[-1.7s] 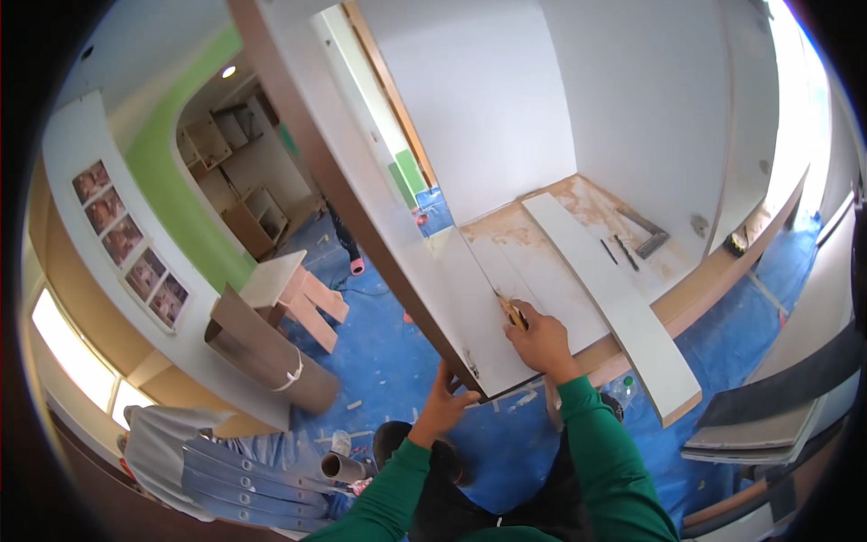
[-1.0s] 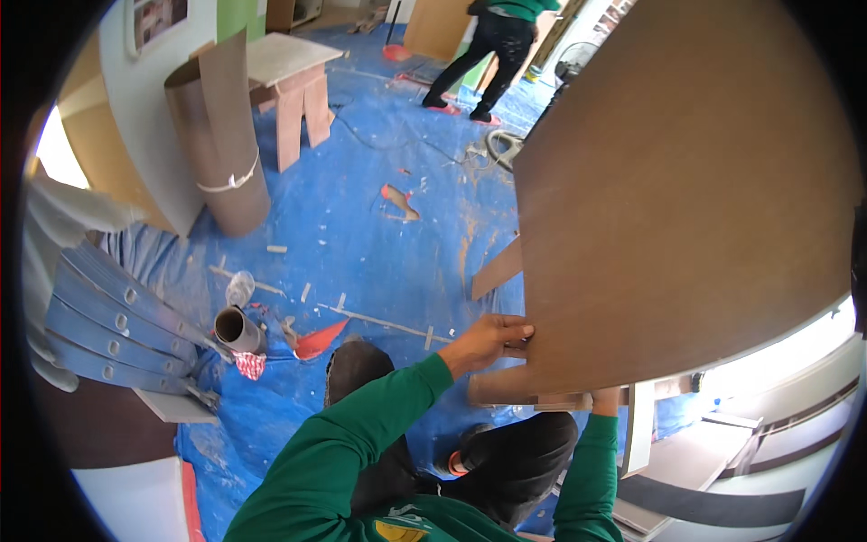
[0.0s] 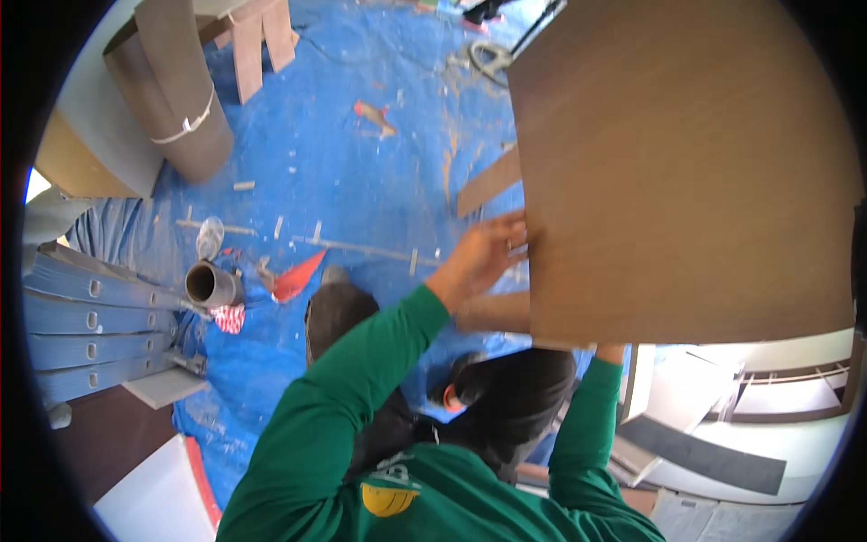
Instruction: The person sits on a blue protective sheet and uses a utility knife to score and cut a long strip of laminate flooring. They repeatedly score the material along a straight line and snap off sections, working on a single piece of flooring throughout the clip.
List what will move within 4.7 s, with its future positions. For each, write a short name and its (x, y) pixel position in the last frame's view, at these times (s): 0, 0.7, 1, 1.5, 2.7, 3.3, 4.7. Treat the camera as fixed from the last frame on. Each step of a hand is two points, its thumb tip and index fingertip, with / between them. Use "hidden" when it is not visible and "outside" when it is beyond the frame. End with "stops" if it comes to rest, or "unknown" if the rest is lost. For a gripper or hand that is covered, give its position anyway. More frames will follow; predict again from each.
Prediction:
hand saw with orange and black handle: hidden (600, 304) (596, 250) stops
left hand: (523, 224)/(539, 214) (506, 268)/(518, 276) (492, 278)/(501, 289) (480, 314)/(484, 308) (400, 283)/(392, 257) (415, 303)/(408, 275) (547, 337)/(529, 260)
right hand: (618, 276)/(615, 268) (625, 263)/(600, 258) (605, 265)/(594, 250) stops

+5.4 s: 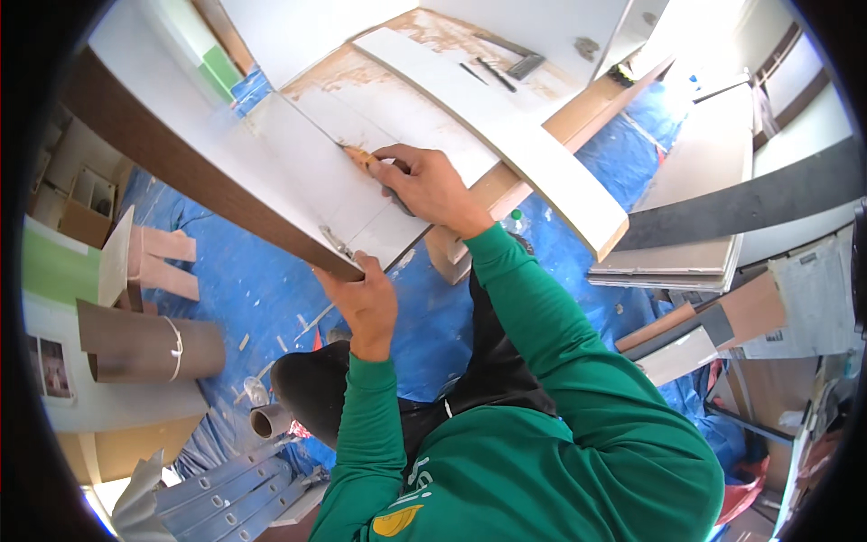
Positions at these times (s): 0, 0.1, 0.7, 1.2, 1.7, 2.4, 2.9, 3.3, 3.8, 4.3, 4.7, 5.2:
hand saw with orange and black handle: (363, 161) (363, 161) hidden hidden (386, 149) (344, 150) (353, 152) (440, 193) (400, 186) (357, 157) (375, 168) (424, 198)
left hand: (357, 252)/(321, 239) (357, 251)/(322, 238) (377, 259)/(301, 225) (370, 253)/(300, 220) (369, 263)/(305, 233) (369, 264)/(307, 231) (370, 261)/(309, 228) (369, 265)/(305, 234) (364, 256)/(301, 226) (367, 254)/(304, 223) (370, 259)/(307, 228) (366, 259)/(304, 233)
right hand: (375, 168)/(377, 162) (375, 168)/(377, 162) (391, 162)/(390, 158) (385, 172)/(380, 147) (407, 151)/(398, 137) (357, 157)/(356, 145) (369, 165)/(358, 145) (474, 224)/(442, 189) (438, 217)/(412, 186) (389, 169)/(369, 152) (401, 188)/(387, 166) (449, 220)/(417, 187)

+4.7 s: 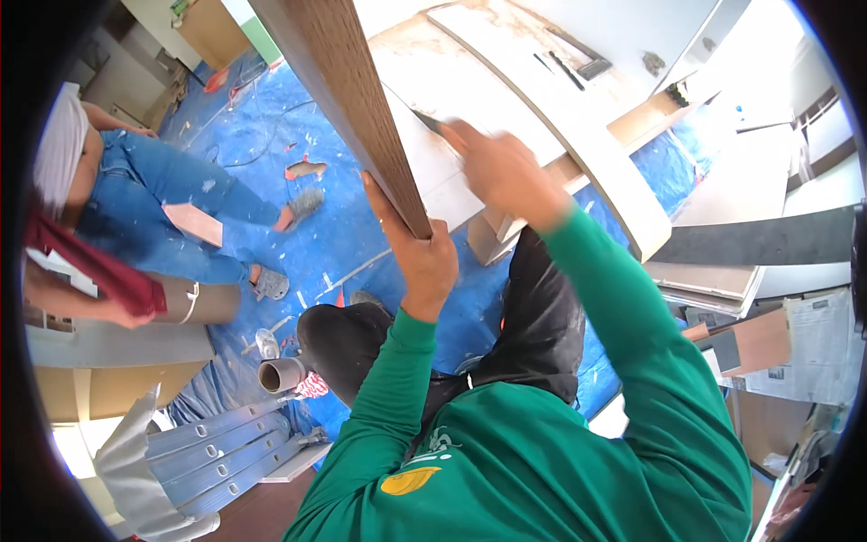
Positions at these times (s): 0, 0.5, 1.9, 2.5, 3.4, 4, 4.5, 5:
hand saw with orange and black handle: (450, 134) (497, 170) (434, 113) (436, 110) (417, 116) (421, 118) (422, 119) (428, 116)
right hand: (473, 157)/(461, 135) (518, 195)/(491, 159) (453, 127)/(444, 115) (445, 128)/(435, 115) (430, 129)/(424, 121) (436, 137)/(425, 116) (436, 141)/(427, 116) (444, 131)/(436, 113)

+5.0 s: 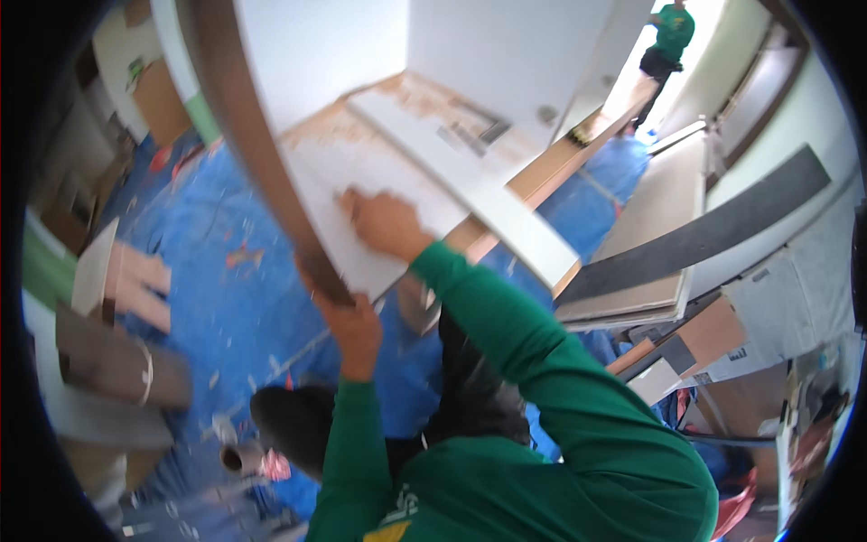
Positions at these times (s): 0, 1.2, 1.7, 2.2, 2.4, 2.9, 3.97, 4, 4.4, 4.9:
hand saw with orange and black handle: (347, 202) (365, 210) (390, 237) (417, 255) (358, 207) (389, 239) (427, 263) (413, 255) (409, 252) (371, 224)
left hand: (355, 293)/(303, 262) (361, 301)/(307, 264) (351, 297)/(298, 273) (352, 308)/(314, 287) (356, 298)/(308, 274) (354, 300)/(301, 272) (352, 302)/(297, 271) (353, 300)/(298, 268) (349, 302)/(296, 270) (352, 296)/(298, 261)
right hand: (361, 214)/(354, 198) (379, 221)/(374, 207) (416, 260)/(402, 232) (446, 285)/(433, 247) (377, 226)/(367, 201) (422, 262)/(409, 230) (456, 293)/(439, 259) (435, 279)/(418, 248) (436, 280)/(423, 245) (399, 240)/(388, 220)

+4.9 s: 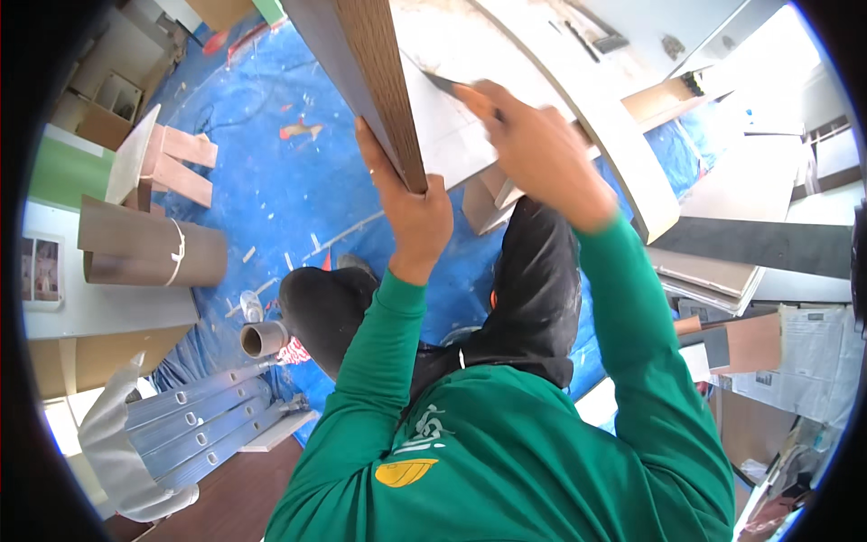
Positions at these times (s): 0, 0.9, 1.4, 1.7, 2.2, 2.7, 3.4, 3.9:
hand saw with orange and black handle: (469, 96) (473, 100) (505, 128) (451, 85) (533, 53) outside (437, 12) outside
left hand: (425, 177)/(365, 127) (431, 172)/(370, 118) (427, 177)/(365, 124) (431, 177)/(370, 120) (430, 174)/(368, 122) (423, 182)/(367, 141) (426, 194)/(370, 152) (425, 193)/(370, 146)
right hand: (500, 123)/(489, 97) (504, 130)/(494, 93) (534, 161)/(521, 122) (473, 96)/(467, 84) (606, 96)/(559, 25) outside outside/(413, 9) outside

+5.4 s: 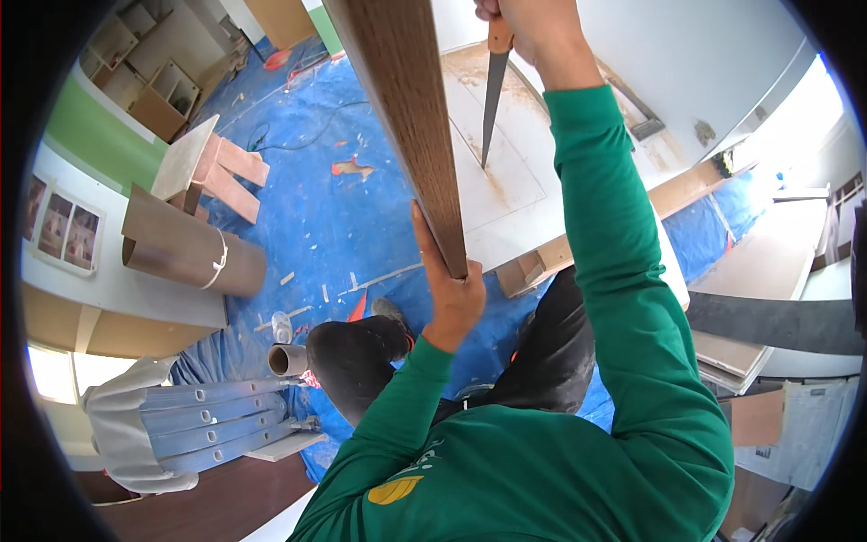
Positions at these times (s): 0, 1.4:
hand saw with orange and black handle: (499, 49) (530, 108)
left hand: (463, 266)/(417, 221) (472, 244)/(398, 191)
right hand: outside (481, 75)/(489, 107)

